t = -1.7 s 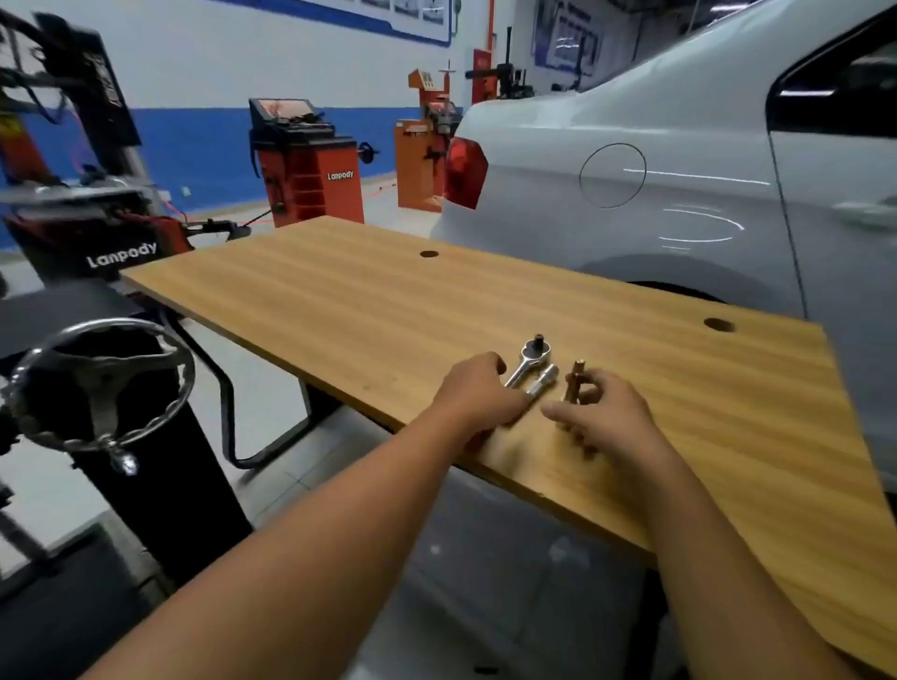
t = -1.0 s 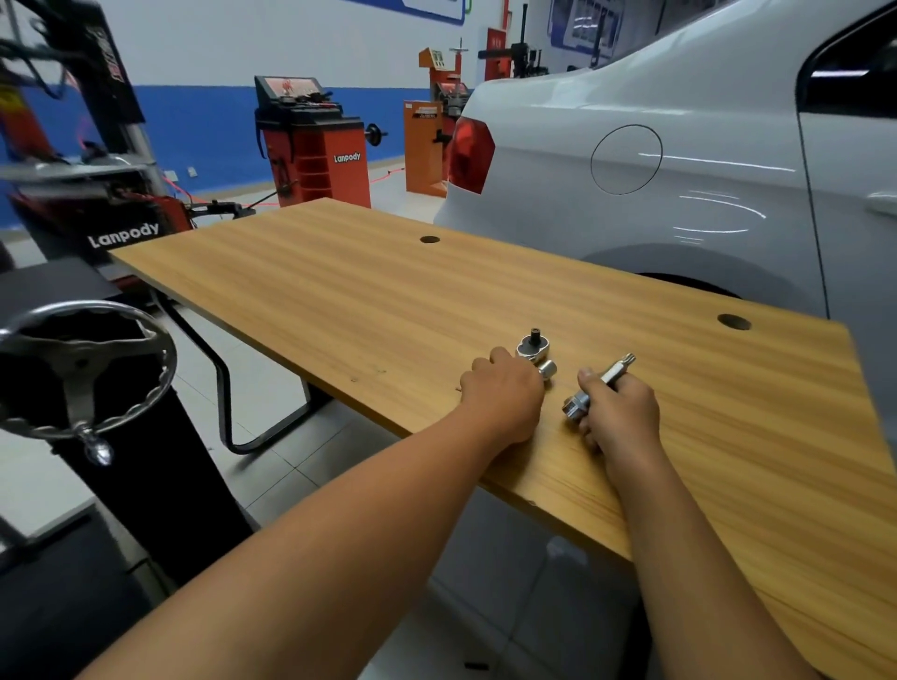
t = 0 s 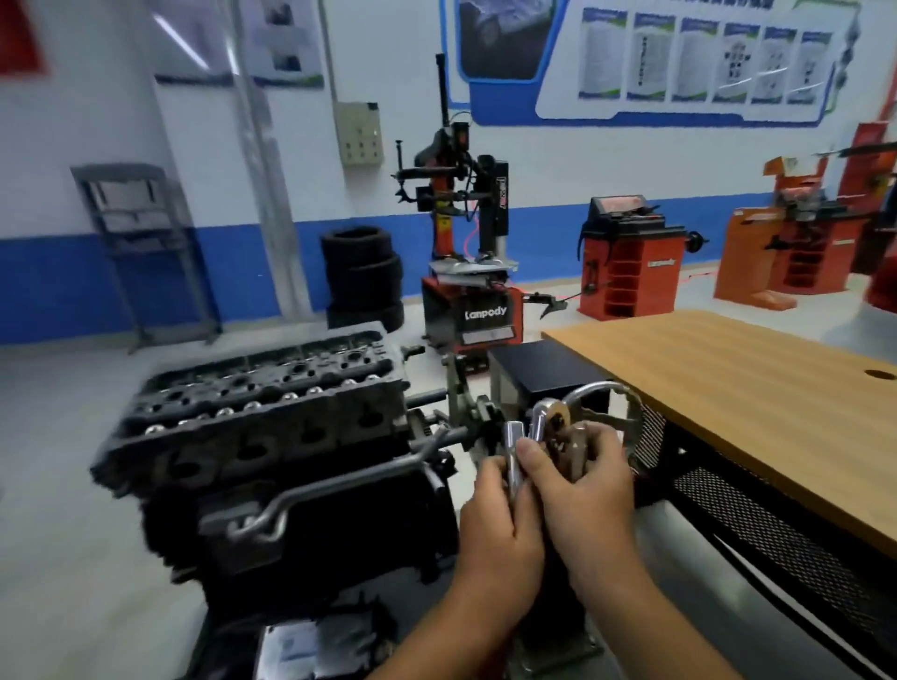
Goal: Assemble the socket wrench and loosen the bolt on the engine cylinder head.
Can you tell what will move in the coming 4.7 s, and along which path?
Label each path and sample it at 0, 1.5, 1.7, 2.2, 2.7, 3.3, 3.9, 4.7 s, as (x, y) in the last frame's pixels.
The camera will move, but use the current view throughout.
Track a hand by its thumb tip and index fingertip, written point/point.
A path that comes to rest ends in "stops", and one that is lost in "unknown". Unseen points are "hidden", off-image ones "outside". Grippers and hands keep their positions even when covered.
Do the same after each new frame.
red-handled ratchet wrench: (538, 432) (403, 536) (400, 537) (420, 543) (425, 538) (378, 457) (261, 422) (214, 428)
chrome extension bar: (514, 463) (322, 507) (327, 508) (338, 511) (345, 522) (293, 515) (295, 505) (270, 495)
chrome bit socket: (576, 451) (393, 479) (392, 479) (400, 485) (391, 491) (381, 514) (373, 534) (355, 522)
left hand: (528, 469)/(531, 482) (318, 506)/(330, 518) (318, 501)/(321, 536) (328, 506)/(334, 543) (354, 502)/(365, 537) (296, 488)/(330, 519) (291, 449)/(306, 514) (235, 440)/(266, 498)
right hand: (517, 445)/(553, 433) (370, 489)/(361, 467) (366, 483)/(359, 471) (374, 503)/(362, 484) (378, 508)/(367, 489) (440, 422)/(432, 453) (394, 481)/(391, 511) (384, 487)/(381, 512)

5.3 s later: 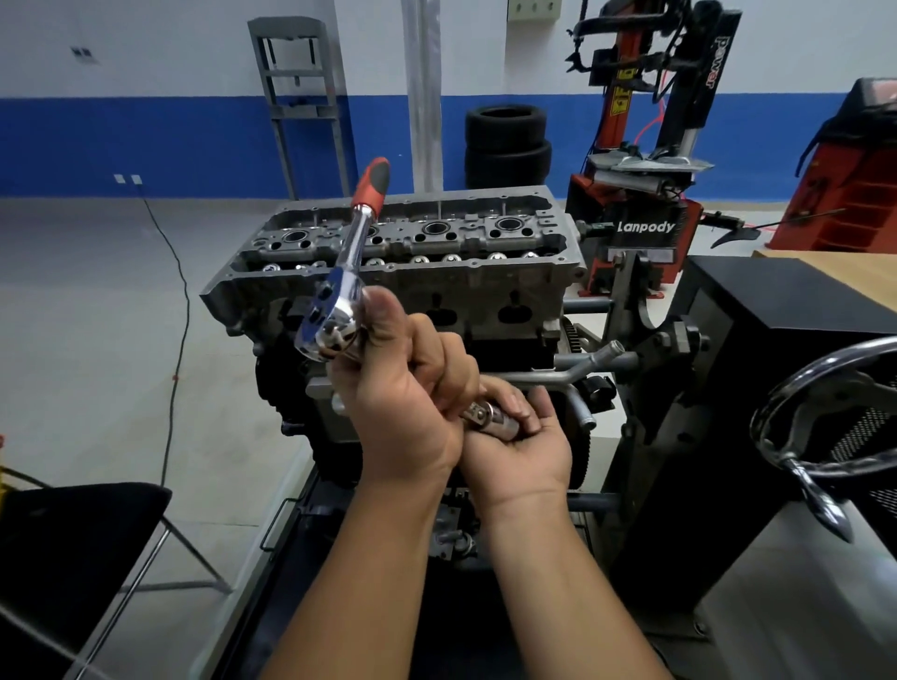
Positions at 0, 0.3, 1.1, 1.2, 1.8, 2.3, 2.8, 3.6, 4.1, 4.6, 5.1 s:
red-handled ratchet wrench: (353, 243) (373, 212) (378, 214) (380, 214) (412, 31) outside outside outside outside outside outside
chrome extension bar: (406, 379) (406, 370) (390, 384) (378, 386) (350, 257) outside (552, 111) (579, 44) (574, 77) (571, 77) (561, 76)
chrome bit socket: (496, 422) (487, 419) (464, 430) (445, 434) (409, 376) (516, 121) (552, 185) (571, 129) (561, 161) (560, 162) hidden
left hand: (376, 288)/(406, 384) (392, 274)/(404, 372) (421, 294)/(413, 362) (414, 293)/(408, 364) (404, 123)/(369, 254) outside (601, 44)/(598, 74) (636, 10)/(615, 17) (606, 54)/(601, 58) (605, 48)/(610, 45) (594, 61)/(601, 45)
right hand: (531, 372)/(536, 423) (496, 381)/(523, 417) (461, 391)/(449, 385) (443, 396)/(380, 395) (393, 409)/(395, 412) (498, 155)/(511, 181) outside/(575, 8) outside outside outside outside

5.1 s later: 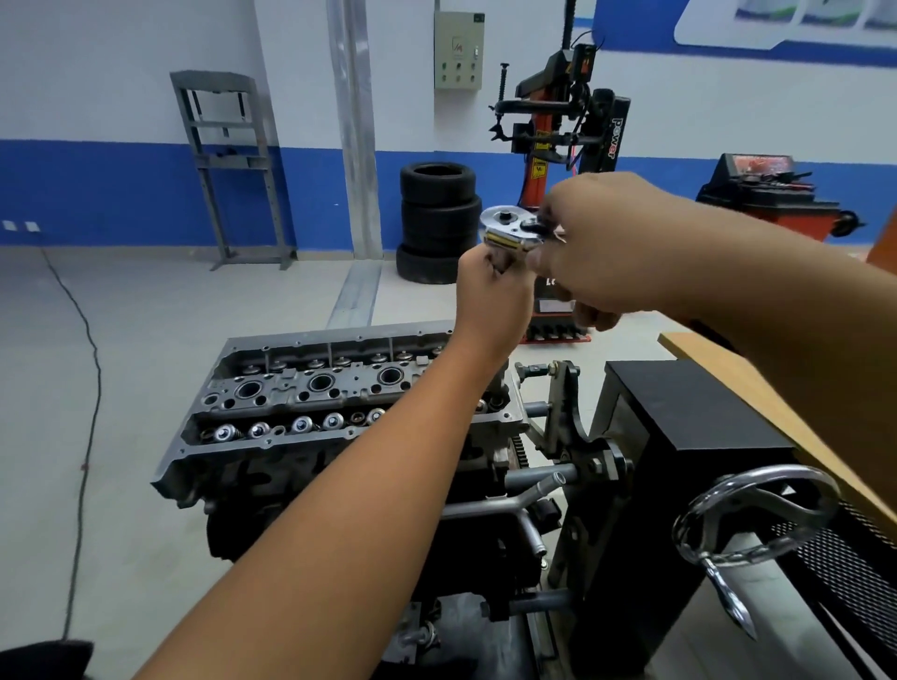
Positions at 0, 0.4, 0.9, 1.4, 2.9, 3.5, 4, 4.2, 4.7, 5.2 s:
red-handled ratchet wrench: (540, 230) (600, 286) (630, 266) (639, 259) (604, 213) (471, 211) (591, 216) (645, 234) (535, 215) (635, 254)
chrome extension bar: (498, 287) (501, 284) (529, 273) (529, 271) (507, 269) (488, 269) (509, 259) (509, 261) (505, 274) (496, 282)
left hand: (523, 270)/(529, 279) (519, 270)/(526, 290) (567, 254)/(575, 270) (571, 252)/(576, 261) (540, 252)/(541, 265) (513, 249)/(521, 273) (540, 226)/(526, 281) (544, 224)/(529, 276) (508, 251)/(539, 268) (512, 271)/(514, 268)
right hand: (541, 248)/(558, 255) (582, 291)/(592, 283) (597, 308)/(675, 310) (657, 308)/(675, 296) (634, 211)/(644, 222) (451, 203)/(457, 211) (604, 222)/(606, 221) (601, 250)/(609, 240) (558, 222)/(544, 225) (573, 213)/(546, 255)

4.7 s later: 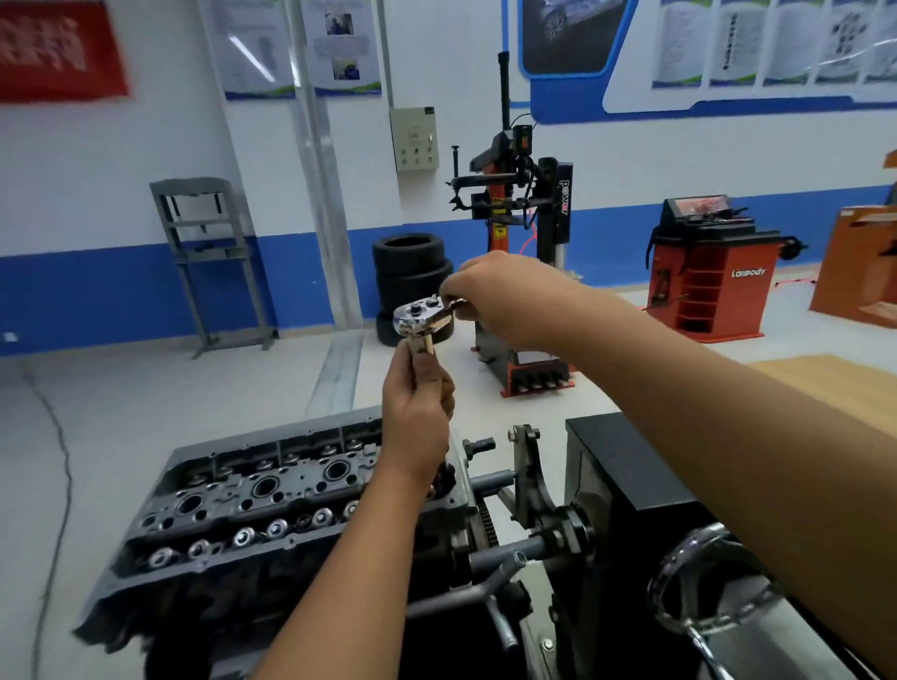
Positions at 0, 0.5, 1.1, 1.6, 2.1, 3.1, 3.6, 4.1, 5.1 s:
red-handled ratchet wrench: (451, 303) (550, 327) (566, 311) (511, 288) (539, 294) (520, 291) (474, 313) (548, 307) (693, 449)
chrome extension bar: (423, 365) (425, 367) (434, 358) (416, 383) (439, 386) (438, 399) (433, 386) (434, 392) (434, 381)
left hand: (426, 341)/(453, 357) (437, 356)/(442, 352) (452, 371)/(463, 365) (436, 415)/(441, 416) (448, 420)/(457, 414) (437, 424)/(457, 418) (437, 412)/(454, 424) (436, 415)/(454, 430) (450, 421)/(454, 417)
right hand: (474, 307)/(460, 311) (457, 315)/(454, 346) (481, 296)/(496, 294) (439, 300)/(444, 290) (458, 302)/(464, 293) (451, 306)/(460, 298) (407, 298)/(433, 317) (426, 259)/(439, 296) (598, 434)/(590, 405)

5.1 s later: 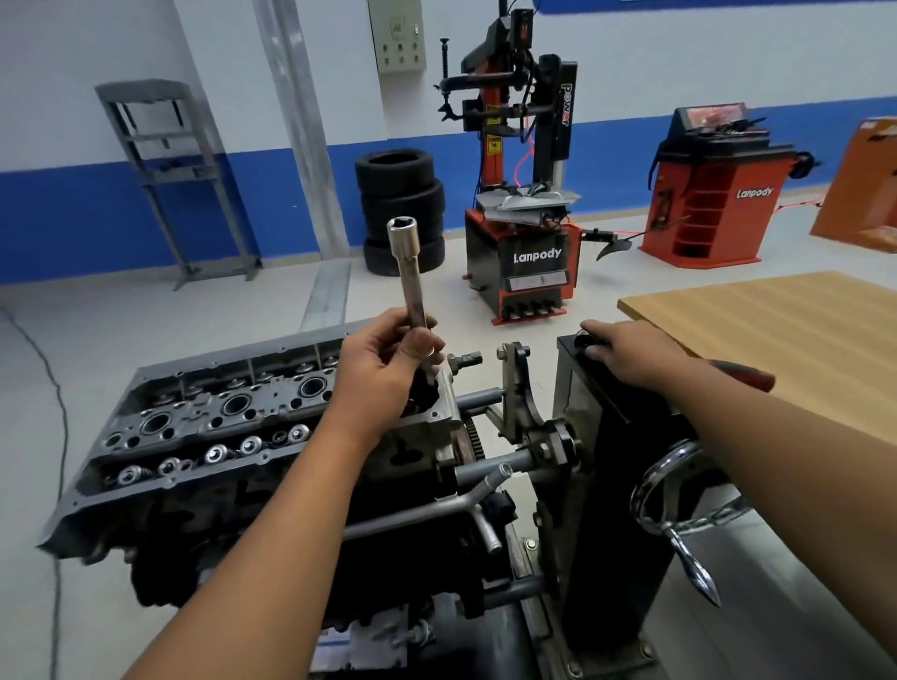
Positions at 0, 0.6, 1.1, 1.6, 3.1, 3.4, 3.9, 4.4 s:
red-handled ratchet wrench: (687, 363) (655, 360) stops
chrome extension bar: (411, 285) (395, 279) (419, 260) (392, 270) (403, 267) (411, 264) stops
chrome bit socket: (426, 367) (417, 363) (426, 364) (408, 349) (412, 340) stops
left hand: (429, 329)/(435, 326) (428, 340)/(412, 329) (415, 335)/(431, 321) (417, 340)/(434, 331) (417, 345)/(428, 322) (424, 346)/(431, 318) (428, 365)/(428, 333) (431, 361)/(431, 326)
right hand: (590, 349)/(583, 321) (507, 290)/(500, 291) (431, 274)/(407, 290) (409, 271)/(380, 300) (418, 291)/(387, 312) (413, 292)/(396, 311) (422, 288)/(390, 315) (405, 296)/(398, 307)

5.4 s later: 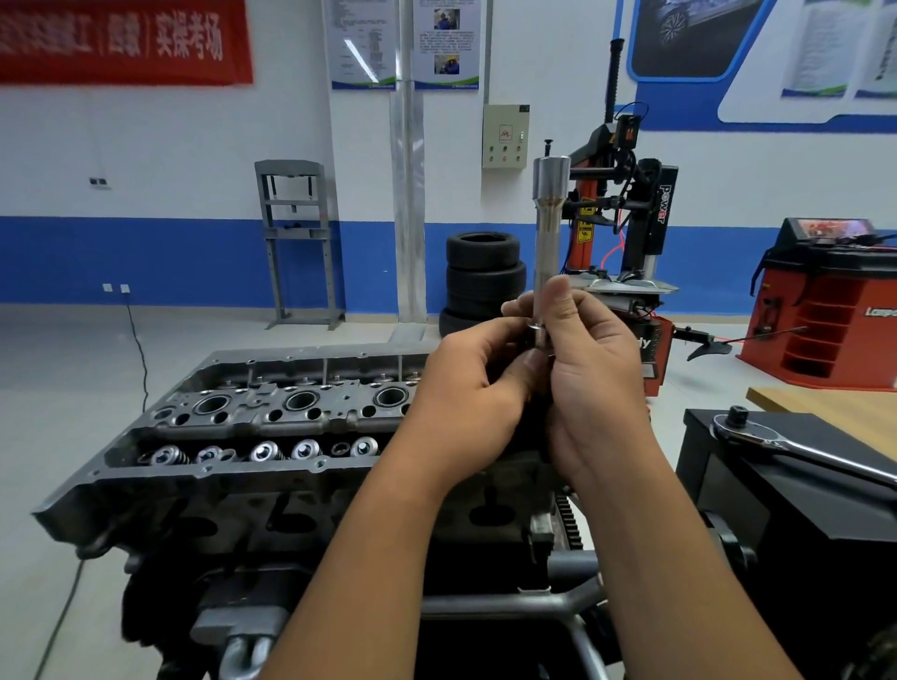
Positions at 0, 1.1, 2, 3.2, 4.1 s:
chrome extension bar: (547, 243) (543, 240) (534, 240) (541, 237) (569, 242)
chrome bit socket: (540, 345) (537, 365) (533, 355) (536, 345) (545, 356)
left hand: (544, 351)/(566, 323) (544, 347)/(555, 330) (537, 348)/(550, 330) (554, 364)/(550, 344) (547, 382)/(560, 334)
right hand: (552, 277)/(519, 307) (533, 286)/(524, 305) (523, 289)/(517, 304) (537, 290)/(526, 306) (539, 290)/(540, 302)

